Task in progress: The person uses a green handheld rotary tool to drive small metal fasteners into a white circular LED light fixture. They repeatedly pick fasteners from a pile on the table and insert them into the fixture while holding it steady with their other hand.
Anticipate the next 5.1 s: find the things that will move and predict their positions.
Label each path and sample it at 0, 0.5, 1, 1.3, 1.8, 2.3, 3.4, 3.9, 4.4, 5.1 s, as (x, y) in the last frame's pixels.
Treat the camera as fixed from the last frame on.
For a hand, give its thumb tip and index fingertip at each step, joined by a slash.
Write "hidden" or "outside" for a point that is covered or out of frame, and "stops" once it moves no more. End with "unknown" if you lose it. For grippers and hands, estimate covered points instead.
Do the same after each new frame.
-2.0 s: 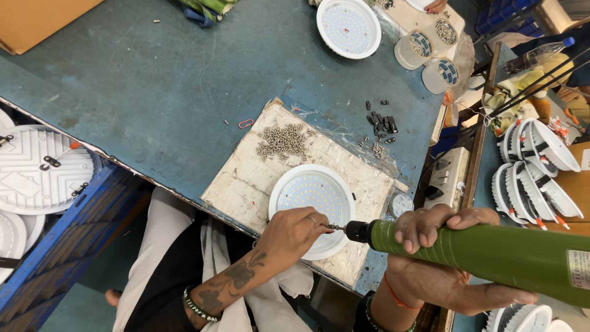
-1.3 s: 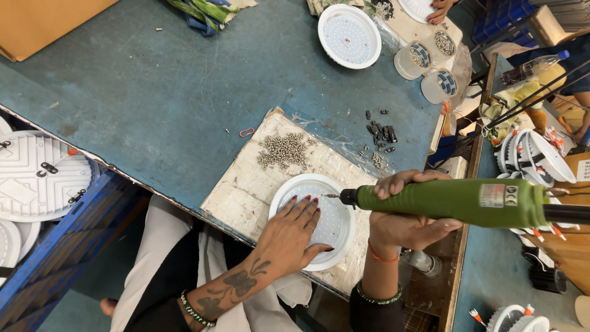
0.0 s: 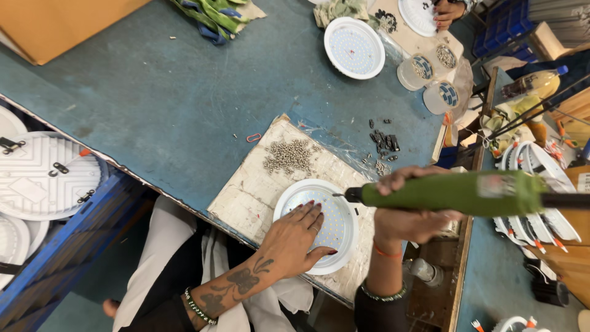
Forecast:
green electric screwdriver: (447, 194) (483, 231) (504, 247) (513, 262) (500, 263) (495, 265) (511, 299) (505, 294) (472, 267) (460, 271)
small metal screw: hidden hidden hidden (327, 227) (328, 233) (332, 237) (363, 268) (357, 260) (350, 239) (346, 238)
left hand: (331, 250)/(317, 215) (281, 179)/(280, 173) (309, 215)/(305, 202) (324, 234)/(322, 217) (325, 236)/(329, 219) (335, 245)/(344, 221) (370, 192)/(377, 171) (318, 264)/(332, 230) (324, 261)/(335, 225) (324, 258)/(336, 222)
right hand: (454, 220)/(420, 177) (514, 266)/(456, 213) (538, 290)/(456, 227) (552, 309)/(459, 238) (536, 307)/(449, 239) (531, 311)/(448, 245) outside/(467, 277) outside/(457, 267) (490, 299)/(441, 242) (472, 305)/(432, 245)

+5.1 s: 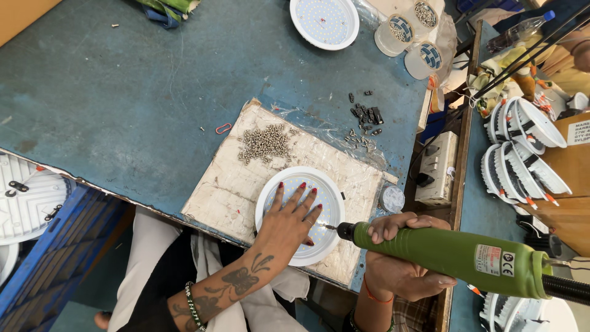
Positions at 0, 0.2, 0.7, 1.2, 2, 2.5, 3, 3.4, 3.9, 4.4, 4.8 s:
green electric screwdriver: (442, 251) (443, 249) (440, 248) (439, 246) (480, 274) (476, 279) (462, 277) (458, 278) (467, 275) (452, 264) (433, 266)
left hand: (310, 245)/(318, 207) (308, 245)/(318, 206) (308, 243)/(318, 207) (308, 241)/(318, 206) (271, 169)/(268, 167) (284, 222)/(280, 217) (297, 245)/(302, 224) (299, 249)/(306, 221) (258, 195)/(250, 169) (293, 210)/(271, 186) (292, 207)/(271, 186)
right hand: (455, 286)/(414, 225) (456, 283)/(412, 225) (454, 285)/(409, 227) (454, 280)/(411, 223) (503, 327)/(442, 246) outside/(437, 257) outside/(418, 256) outside/(414, 257) (492, 329)/(424, 250) (482, 315)/(410, 243) (458, 311)/(394, 247)

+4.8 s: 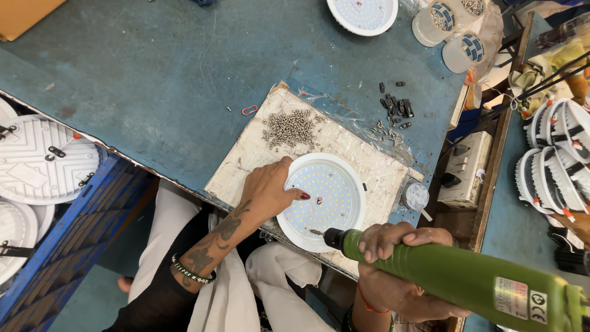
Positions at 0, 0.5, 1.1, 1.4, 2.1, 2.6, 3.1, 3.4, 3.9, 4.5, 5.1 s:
green electric screwdriver: (450, 273) (424, 277) (401, 276) (402, 281) (390, 273) (444, 275) (454, 285) (454, 281) (443, 274) (437, 264) (420, 253)
white round LED light fixture: (320, 202) (318, 203) (318, 202) (316, 202) (314, 201) (316, 200) (321, 199) (318, 196) (312, 211) (305, 206) (304, 203)
small metal screw: (312, 231) (305, 230) (304, 229) (302, 229) (295, 226) (299, 228) hidden hidden hidden hidden hidden
left hand: (307, 196)/(288, 173) (307, 195)/(289, 170) (307, 195)/(290, 178) (305, 195)/(287, 179) (303, 192)/(289, 178) (305, 192)/(290, 167) (321, 165)/(311, 153) (288, 168)/(277, 164) (283, 202)/(272, 190) (318, 147)/(312, 144) (312, 161)/(311, 158)
right hand: (472, 323)/(409, 247) (400, 293)/(395, 245) (385, 291)/(389, 253) (386, 305)/(389, 256) (394, 286)/(380, 245) (480, 252)/(447, 274) (503, 274)/(483, 282) (490, 261)/(459, 276) (451, 256)/(426, 276) (476, 259)/(462, 252) (475, 246)/(461, 242)

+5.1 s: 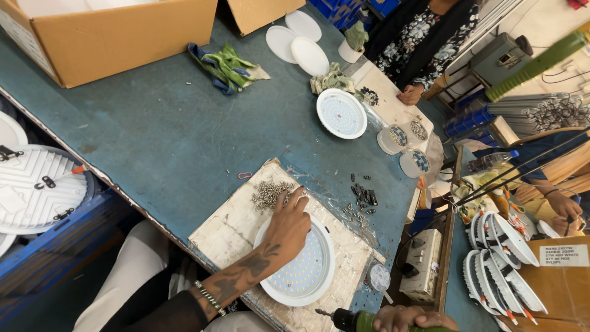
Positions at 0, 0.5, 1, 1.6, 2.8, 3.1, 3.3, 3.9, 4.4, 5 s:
green electric screwdriver: (392, 327) outside outside (436, 327) (441, 327) (447, 331) (446, 331) outside (456, 318) (435, 295)
small metal screw: hidden hidden hidden hidden hidden (293, 276) (299, 286) (302, 283) (329, 270) (331, 253)
left hand: (302, 228)/(302, 225) (294, 203)/(296, 195) (274, 195)/(280, 184) (278, 199)/(276, 188) (276, 221)/(284, 214) (289, 275)/(291, 259) (292, 282)/(296, 264) (301, 290)/(312, 261) (300, 326)/(309, 266) (302, 313)/(309, 263)
right hand: (438, 324)/(426, 316) (435, 316)/(409, 331) (429, 329)/outside (437, 301)/(413, 309) (448, 316)/(438, 318) (445, 326)/(431, 310) outside/(423, 304) outside/(422, 304) outside/(429, 300) (446, 331)/(408, 275)

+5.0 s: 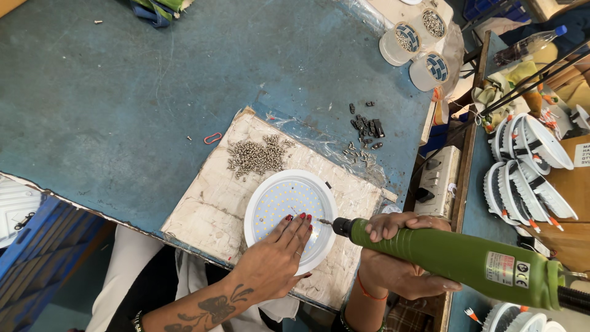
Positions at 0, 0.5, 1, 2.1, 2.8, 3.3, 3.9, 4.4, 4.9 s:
green electric screwdriver: (447, 254) (447, 240) (463, 245) (484, 269) (434, 241) (443, 247) (427, 236) (438, 238) (435, 237)
left hand: (304, 277)/(302, 226) (305, 274)/(301, 226) (306, 277)/(302, 224) (252, 186)/(254, 181) (299, 254)/(294, 224) (299, 251)/(294, 225) (300, 251)/(296, 223) (292, 246)/(296, 223) (291, 248)/(296, 225)
right hand: (461, 296)/(414, 231) (474, 279)/(408, 220) (485, 287)/(422, 223) (507, 329)/(435, 251) (453, 277)/(411, 214) (455, 287)/(410, 224) (448, 281)/(398, 215) (458, 281)/(405, 215) (459, 281)/(403, 216)

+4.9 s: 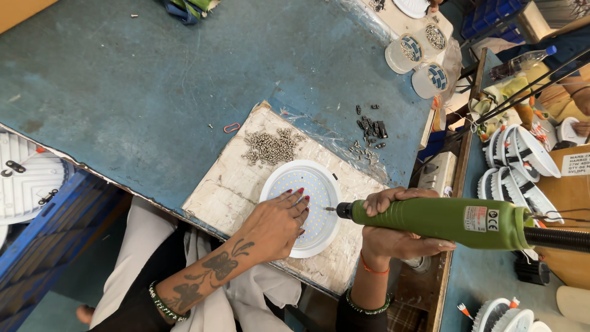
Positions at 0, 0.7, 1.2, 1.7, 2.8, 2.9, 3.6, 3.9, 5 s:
green electric screwdriver: (433, 219) (451, 227) (449, 228) (462, 237) (454, 231) (448, 228) (430, 208) (429, 208) (431, 213)
left hand: (298, 232)/(303, 211) (288, 227)/(305, 209) (293, 226)/(305, 207) (314, 218)/(324, 199) (316, 239)/(315, 214) (313, 241)/(314, 216) stops
right hand: (454, 256)/(405, 201) (467, 269)/(419, 209) (468, 269)/(421, 208) (492, 283)/(428, 217) (475, 271)/(423, 214) (474, 265)/(421, 207) (454, 242)/(404, 194) (452, 244)/(404, 193) (452, 239)/(401, 197)

